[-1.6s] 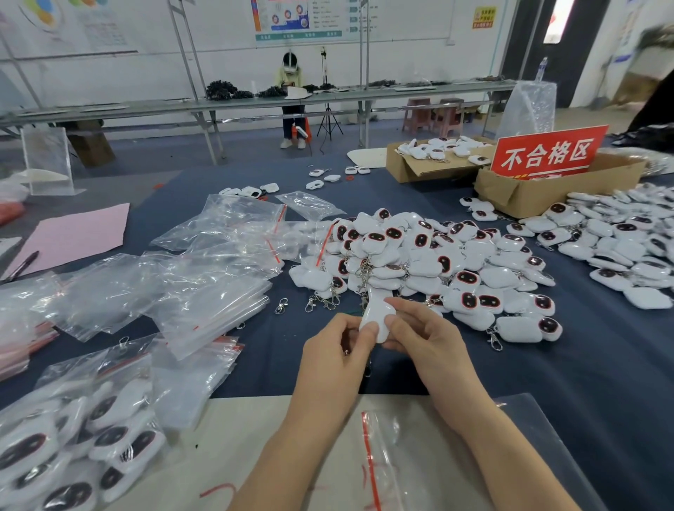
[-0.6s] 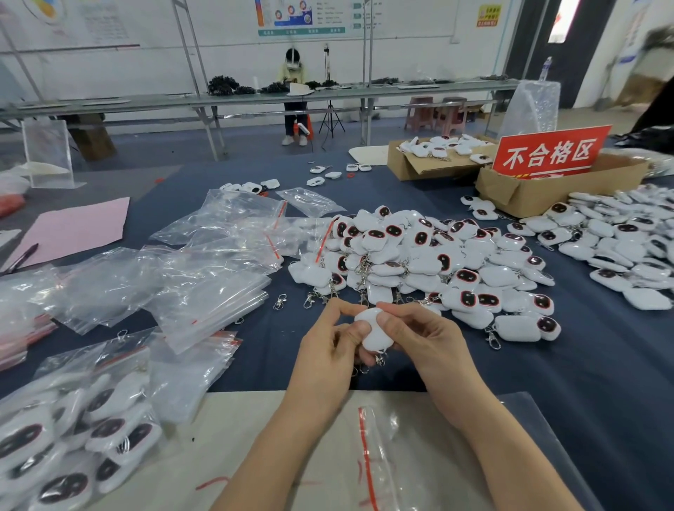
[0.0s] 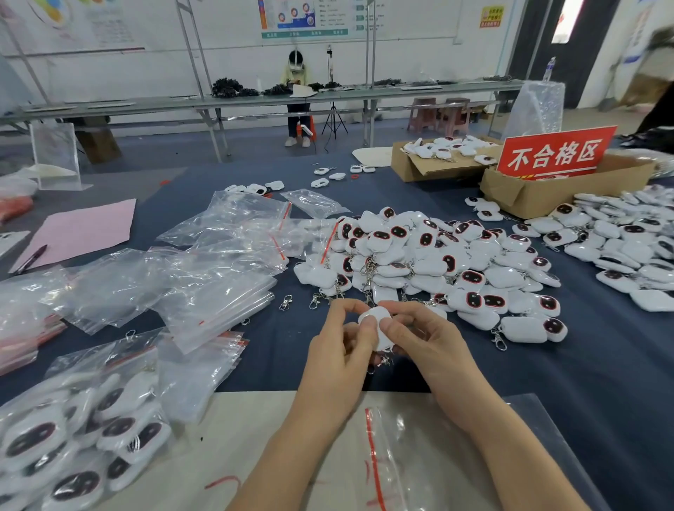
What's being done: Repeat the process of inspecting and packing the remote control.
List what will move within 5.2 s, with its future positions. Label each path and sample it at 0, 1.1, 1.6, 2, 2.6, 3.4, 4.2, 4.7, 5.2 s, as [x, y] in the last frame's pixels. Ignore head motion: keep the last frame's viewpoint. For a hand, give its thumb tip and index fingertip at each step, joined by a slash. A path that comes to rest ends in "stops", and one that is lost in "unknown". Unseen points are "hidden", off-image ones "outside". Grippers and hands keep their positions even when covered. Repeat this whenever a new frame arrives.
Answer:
white keychain remote: [377, 328] [373, 318] [380, 313] [381, 315] [344, 446] [387, 458] [423, 488] [428, 497] [428, 497]
clear zip bag with red seal: [467, 463] [467, 463] [467, 463] [467, 463] [467, 463] [486, 468] [476, 479] [462, 461] [462, 461]
left hand: [372, 318]/[375, 316] [365, 319]/[365, 291] [387, 329]/[376, 326] [393, 332]/[376, 307] [366, 508]/[357, 446] outside/[404, 429] [387, 467]/[409, 428] [334, 347]/[348, 336] [335, 315]/[344, 306]
right hand: [381, 320]/[378, 303] [380, 330]/[378, 299] [385, 330]/[377, 301] [382, 327]/[376, 297] [373, 376]/[353, 359] [376, 376]/[384, 394] [374, 357]/[385, 392] [402, 314]/[415, 287] [415, 311]/[409, 292]

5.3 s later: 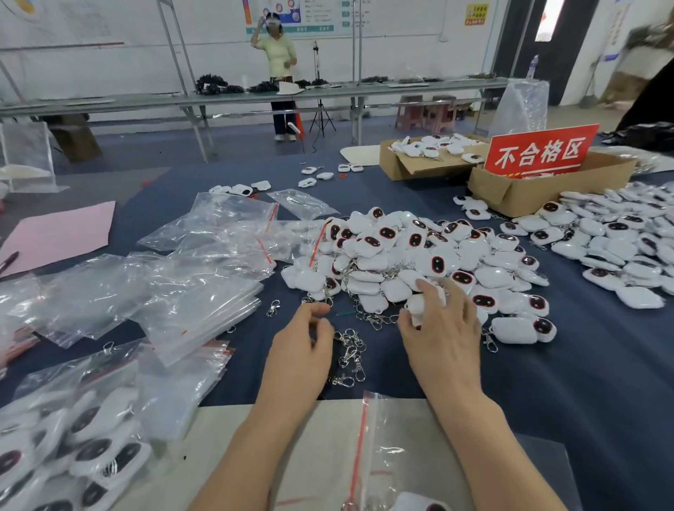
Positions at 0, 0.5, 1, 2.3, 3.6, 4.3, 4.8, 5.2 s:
white keychain remote: [420, 305] [373, 296] [355, 314] [355, 322] [357, 314] [352, 317] [355, 311] [358, 320]
left hand: [323, 319]/[332, 310] [337, 307]/[346, 296] [347, 311]/[353, 308] [357, 324]/[359, 315] [337, 309]/[355, 303] [337, 311]/[355, 296] [345, 309]/[352, 292] [350, 317]/[351, 312]
right hand: [410, 312]/[419, 285] [361, 316]/[373, 270] [363, 319]/[352, 297] [364, 313]/[353, 306] [356, 318]/[352, 301] [367, 312]/[351, 301] [353, 313]/[360, 306] [360, 317]/[363, 315]

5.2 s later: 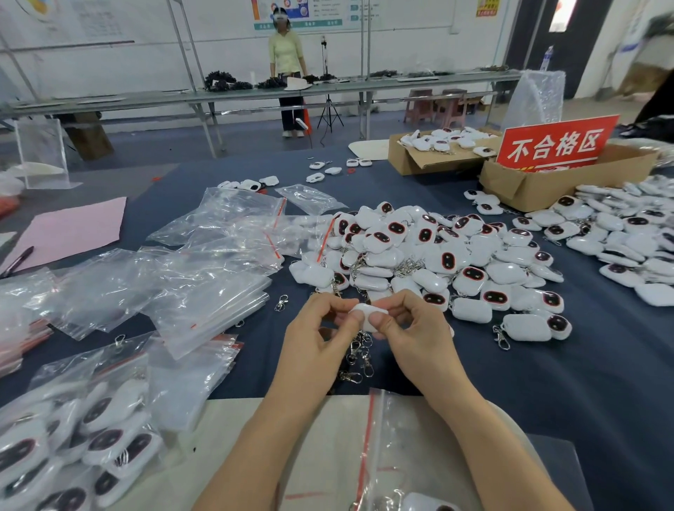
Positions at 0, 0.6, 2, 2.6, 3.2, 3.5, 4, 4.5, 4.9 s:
white keychain remote: [368, 315] [357, 309] [352, 302] [355, 312] [357, 312] [355, 306] [358, 311] stops
left hand: [359, 312]/[360, 308] [349, 306]/[359, 288] [339, 307]/[342, 279] [337, 307]/[351, 297] [335, 305]/[348, 300] [334, 301]/[348, 291] [351, 316]/[353, 291] [350, 304]/[359, 293] [349, 304]/[361, 294]
right hand: [370, 313]/[372, 310] [360, 316]/[358, 293] [364, 304]/[363, 287] [368, 312]/[358, 306] [365, 311]/[364, 314] [358, 317]/[360, 306] [360, 323]/[363, 294] [367, 313]/[363, 294] [371, 307]/[363, 302]

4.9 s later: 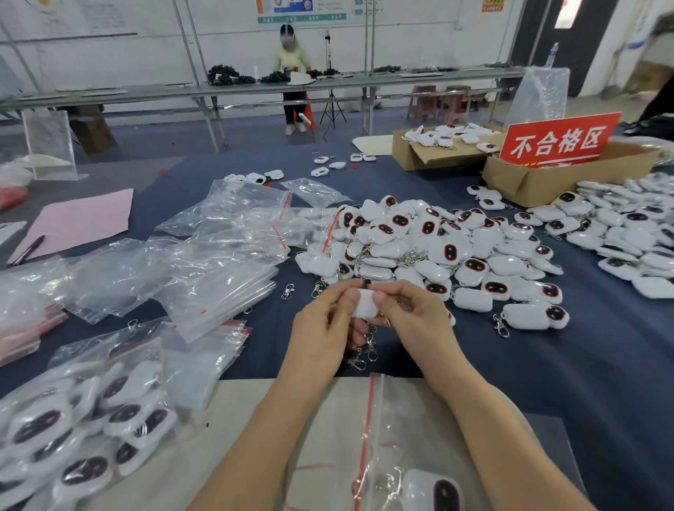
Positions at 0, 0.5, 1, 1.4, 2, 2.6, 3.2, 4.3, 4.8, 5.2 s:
white keychain remote: [364, 303] [290, 328] [375, 421] [425, 441] [419, 444] stops
white keychain remote: [450, 317] [450, 317] [450, 317] [450, 317] [434, 311] [362, 302] [363, 307] [367, 306] [363, 302] [367, 297]
left hand: [355, 292]/[367, 283] [298, 338]/[307, 320] [366, 439]/[389, 405] [376, 447]/[388, 432] [320, 328]/[345, 323] [364, 303]/[371, 301] [361, 299]/[368, 302] [369, 314]/[386, 298] [354, 311]/[367, 293] [365, 303]/[367, 286]
right hand: [376, 295]/[368, 291] [390, 355]/[349, 375] [394, 384]/[376, 413] [387, 381]/[376, 404] [426, 311]/[439, 286] [375, 297]/[369, 285] [369, 304]/[362, 285] [375, 301]/[369, 290] [370, 305]/[365, 284] [374, 308]/[370, 280]

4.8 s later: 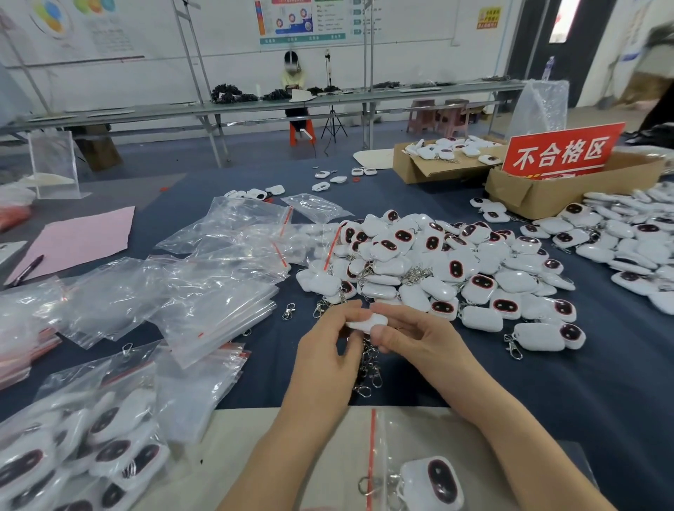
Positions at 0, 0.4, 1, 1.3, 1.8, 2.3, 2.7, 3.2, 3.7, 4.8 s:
white keychain remote: [366, 323] [370, 318] [368, 331] [371, 333] [372, 322] [372, 326] [371, 331] [374, 334] [361, 340] [426, 446]
left hand: [357, 332]/[371, 314] [369, 324]/[370, 306] [358, 329]/[367, 331] [353, 319]/[365, 328] [359, 317]/[375, 306] [363, 328]/[379, 309] [357, 320]/[381, 333] [355, 323]/[372, 342] [348, 339]/[370, 330] [384, 452]/[391, 456]
right hand: [374, 327]/[369, 304] [379, 329]/[373, 299] [373, 326]/[372, 316] [378, 319]/[372, 312] [367, 329]/[361, 310] [369, 329]/[361, 311] [386, 333]/[362, 318] [391, 323]/[365, 320] [386, 309]/[368, 293] [373, 402]/[370, 415]

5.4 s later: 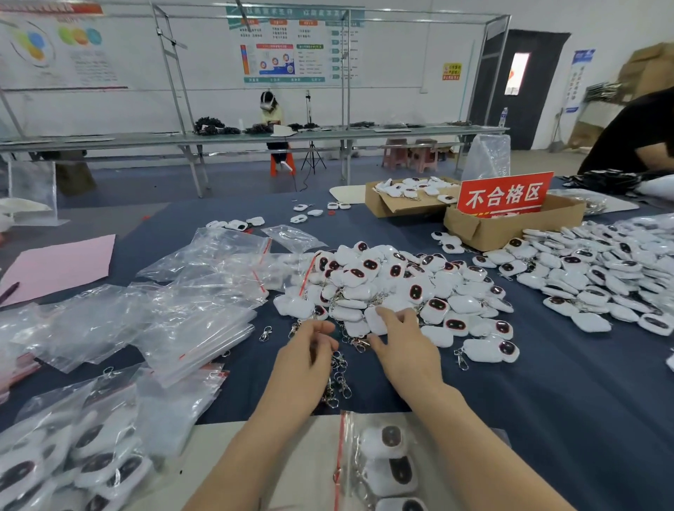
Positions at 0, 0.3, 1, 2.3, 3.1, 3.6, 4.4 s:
white keychain remote: [376, 319] [374, 317] [341, 331] [341, 332] [337, 327] [335, 332] [337, 337]
left hand: [324, 336]/[336, 329] [332, 331]/[341, 322] [336, 326]/[345, 325] [343, 337]/[347, 324] [337, 326]/[338, 312] [330, 331]/[332, 329] [328, 333]/[335, 333]
right hand: [374, 329]/[381, 303] [380, 325]/[378, 307] [346, 325]/[336, 312] [348, 323]/[336, 321] [345, 337]/[345, 315] [339, 335]/[342, 326] [341, 335]/[343, 329]

